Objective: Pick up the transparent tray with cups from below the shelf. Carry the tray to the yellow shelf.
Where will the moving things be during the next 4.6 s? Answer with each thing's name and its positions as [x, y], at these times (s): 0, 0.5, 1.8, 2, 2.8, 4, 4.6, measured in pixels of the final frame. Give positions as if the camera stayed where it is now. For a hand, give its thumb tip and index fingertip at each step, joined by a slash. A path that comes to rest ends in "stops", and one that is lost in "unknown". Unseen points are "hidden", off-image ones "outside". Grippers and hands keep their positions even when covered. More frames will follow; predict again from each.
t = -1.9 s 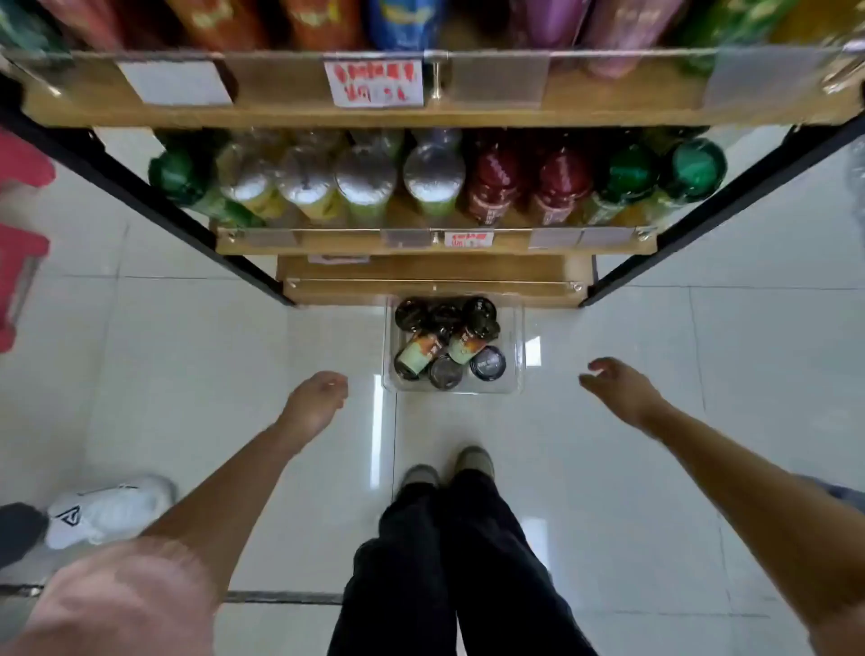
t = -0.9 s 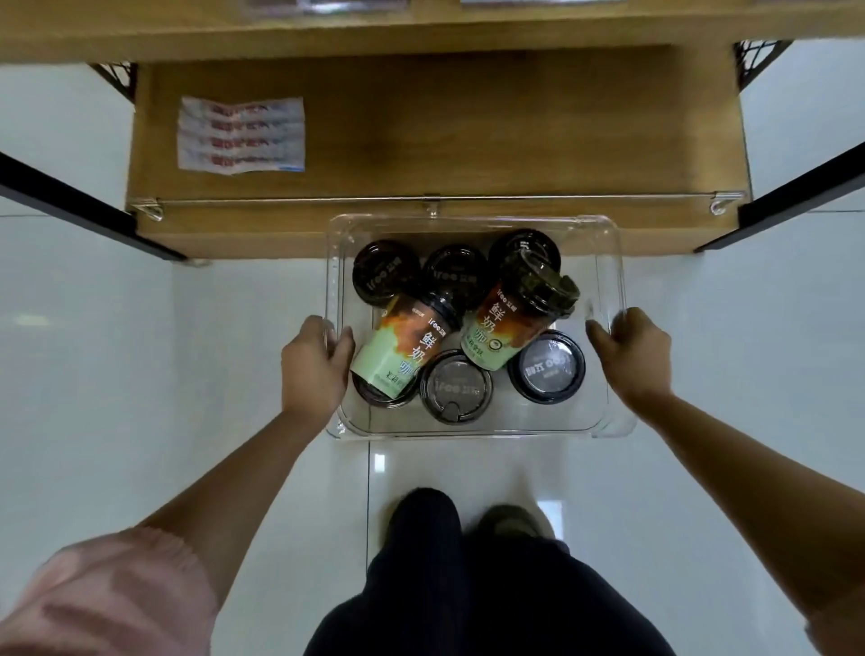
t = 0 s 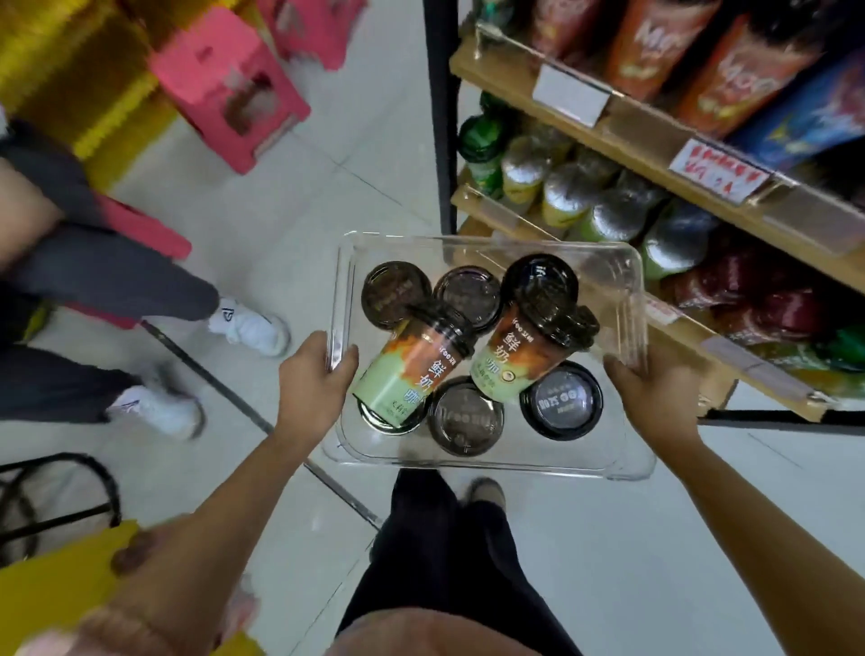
transparent plastic tray: [489, 356] [41, 36] outside outside outside outside outside
orange and pale green coffee cup: [412, 365] [41, 120] outside outside outside outside outside
orange and pale green coffee cup: [532, 344] [251, 85] outside outside outside outside outside
orange and pale green coffee cup: [466, 417] [135, 181] outside outside outside outside outside
dark green label coffee cup: [561, 400] [296, 196] outside outside outside outside outside
orange and pale green coffee cup: [389, 415] [35, 200] outside outside outside outside outside
dark green label coffee cup: [539, 284] [236, 46] outside outside outside outside outside
brown and white coffee cup: [396, 295] [78, 107] outside outside outside outside outside
brown and white coffee cup: [468, 296] outside outside outside outside outside outside
left hand: [338, 343]/[320, 365] [41, 162]/[19, 187] outside outside outside outside outside
right hand: [601, 351]/[616, 367] [382, 137]/[396, 148] outside outside outside outside outside

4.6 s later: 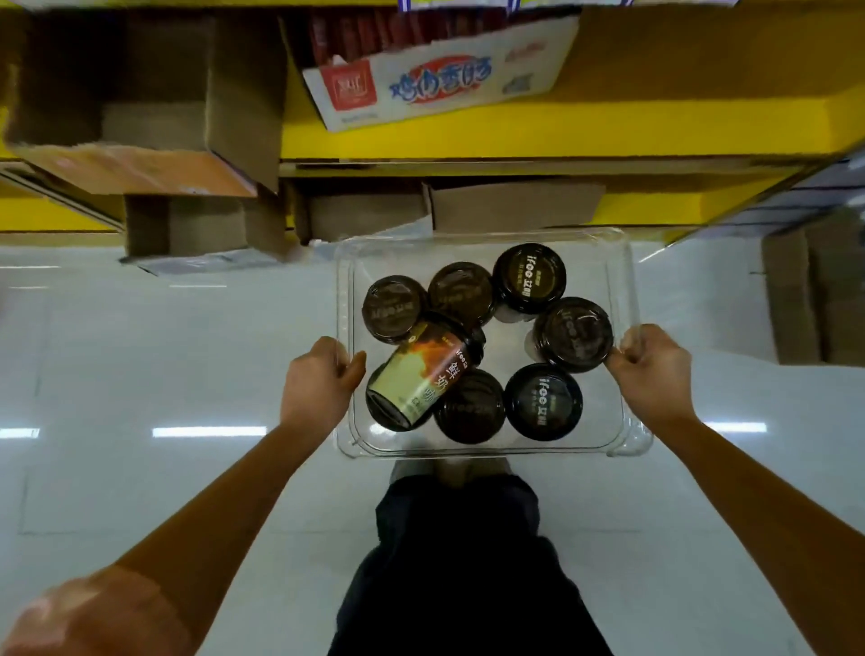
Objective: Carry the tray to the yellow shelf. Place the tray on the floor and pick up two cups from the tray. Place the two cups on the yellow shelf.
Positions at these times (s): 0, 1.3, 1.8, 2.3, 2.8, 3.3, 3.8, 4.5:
transparent plastic tray: [489, 345] [465, 320] [458, 313] stops
orange and pale green coffee cup: [423, 369] [433, 334] [440, 327] [438, 291] hidden hidden hidden hidden
orange and pale green coffee cup: [570, 335] [509, 321] [510, 321] [538, 281] hidden hidden hidden hidden
orange and pale green coffee cup: [469, 404] [453, 362] stops
dark green label coffee cup: [543, 402] [493, 356] stops
orange and pale green coffee cup: [395, 407] [413, 367] [414, 364] stops
dark green label coffee cup: [527, 280] [491, 289] [498, 293] stops
brown and white coffee cup: [395, 308] [412, 292] stops
left hand: [360, 351]/[343, 369] [398, 324]/[378, 308] [452, 346]/[423, 315] [466, 308]/[426, 275] outside unknown
right hand: [605, 349]/[620, 353] [533, 356]/[548, 300] [512, 344]/[521, 306] [540, 318]/[559, 252] unknown

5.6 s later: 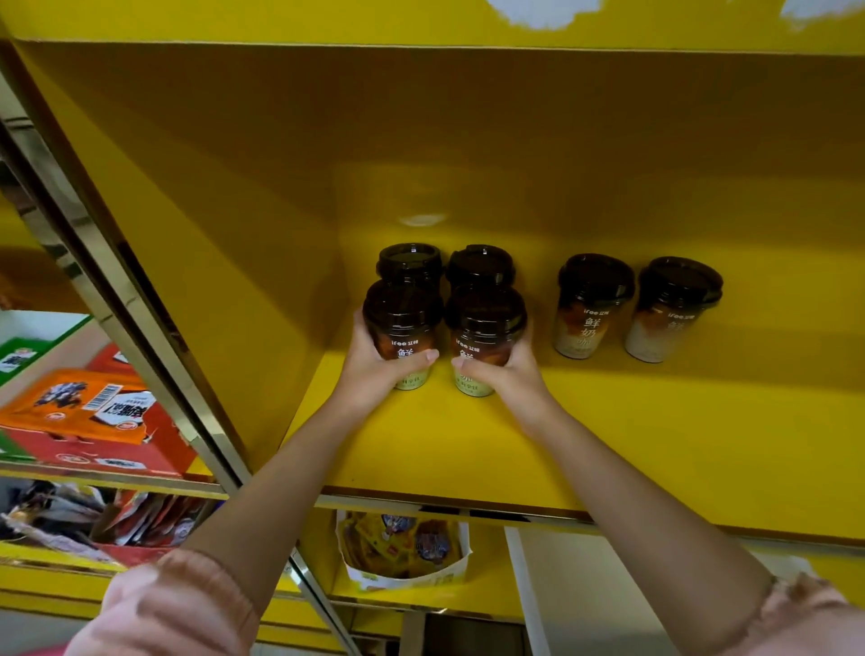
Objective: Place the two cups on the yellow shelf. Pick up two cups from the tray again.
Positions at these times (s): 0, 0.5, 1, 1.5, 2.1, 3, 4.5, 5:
left hand: [434, 357]/[387, 299] [432, 363]/[384, 308] [464, 467]/[462, 457] outside outside outside outside outside
right hand: [451, 367]/[488, 316] [461, 373]/[489, 337] [560, 480]/[556, 483] outside outside outside outside outside

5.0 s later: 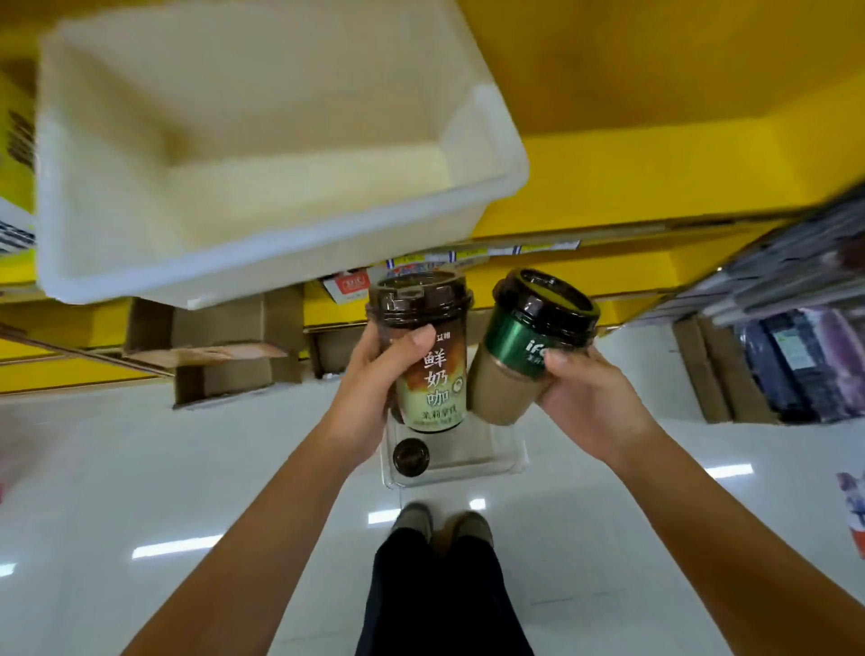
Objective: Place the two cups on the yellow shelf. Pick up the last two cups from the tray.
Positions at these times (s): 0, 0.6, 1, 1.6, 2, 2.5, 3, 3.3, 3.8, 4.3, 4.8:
orange and pale green coffee cup: [424, 352] hidden hidden hidden hidden outside hidden outside stops
dark green label coffee cup: [530, 348] outside hidden hidden outside outside outside outside outside stops

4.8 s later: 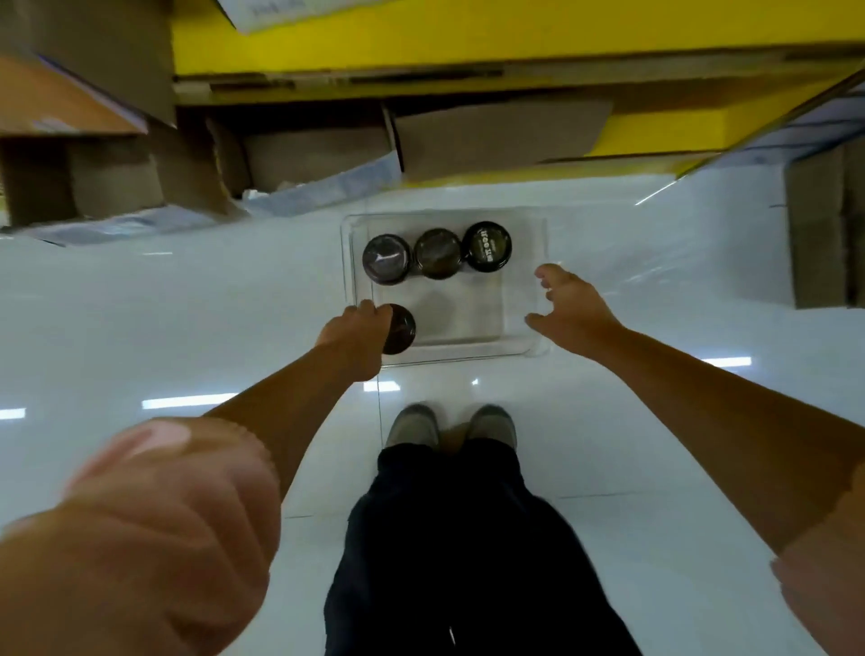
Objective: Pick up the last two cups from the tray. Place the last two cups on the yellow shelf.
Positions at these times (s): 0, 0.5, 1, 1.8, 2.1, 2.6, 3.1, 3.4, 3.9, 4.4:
orange and pale green coffee cup: [393, 329] [393, 329] [421, 319] [437, 312] [433, 294] [392, 162] hidden hidden hidden hidden
dark green label coffee cup: [487, 246] [487, 246] [486, 253] [480, 288] [500, 283] [844, 27] hidden hidden hidden hidden
left hand: [369, 353]/[385, 305] [369, 342]/[416, 294] [427, 347]/[428, 288] [443, 340]/[429, 293] [451, 319]/[440, 287] [435, 124]/[440, 109] unknown
right hand: [521, 318]/[532, 270] [474, 293]/[509, 252] [471, 284]/[499, 247] [468, 318]/[485, 276] [487, 311]/[497, 269] [680, 160]/[623, 92] unknown

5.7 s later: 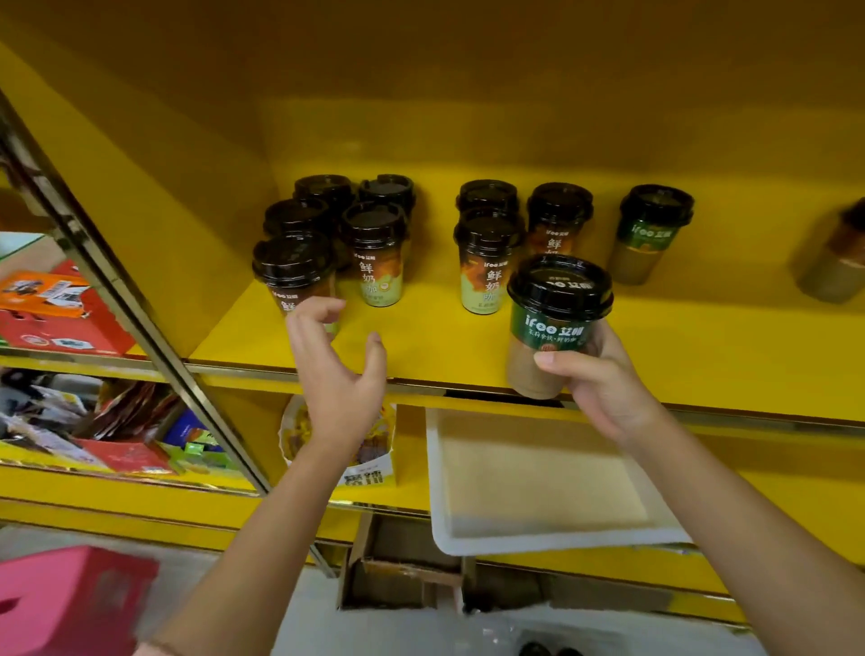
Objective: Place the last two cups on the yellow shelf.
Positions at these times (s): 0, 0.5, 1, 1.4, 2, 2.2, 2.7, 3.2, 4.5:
dark green label coffee cup: [553, 327] [712, 323] [764, 270] [723, 241] [833, 275] hidden hidden hidden hidden
brown and white coffee cup: [535, 651] [535, 651] [535, 651] [535, 651] [535, 651] [535, 651] [535, 651] outside outside
brown and white coffee cup: [568, 652] [568, 652] [568, 652] [568, 652] [568, 652] [568, 652] [568, 652] outside outside
left hand: [373, 334]/[343, 305] [695, 366]/[666, 285] [752, 302]/[708, 256] [703, 267]/[677, 269] [810, 406]/[807, 397] [780, 573]/[778, 564] outside outside outside/[654, 653]
right hand: [536, 366]/[546, 308] [685, 359]/[678, 309] [742, 296]/[758, 271] [701, 262]/[721, 248] outside [851, 577]/[840, 577] outside outside/[585, 649] outside

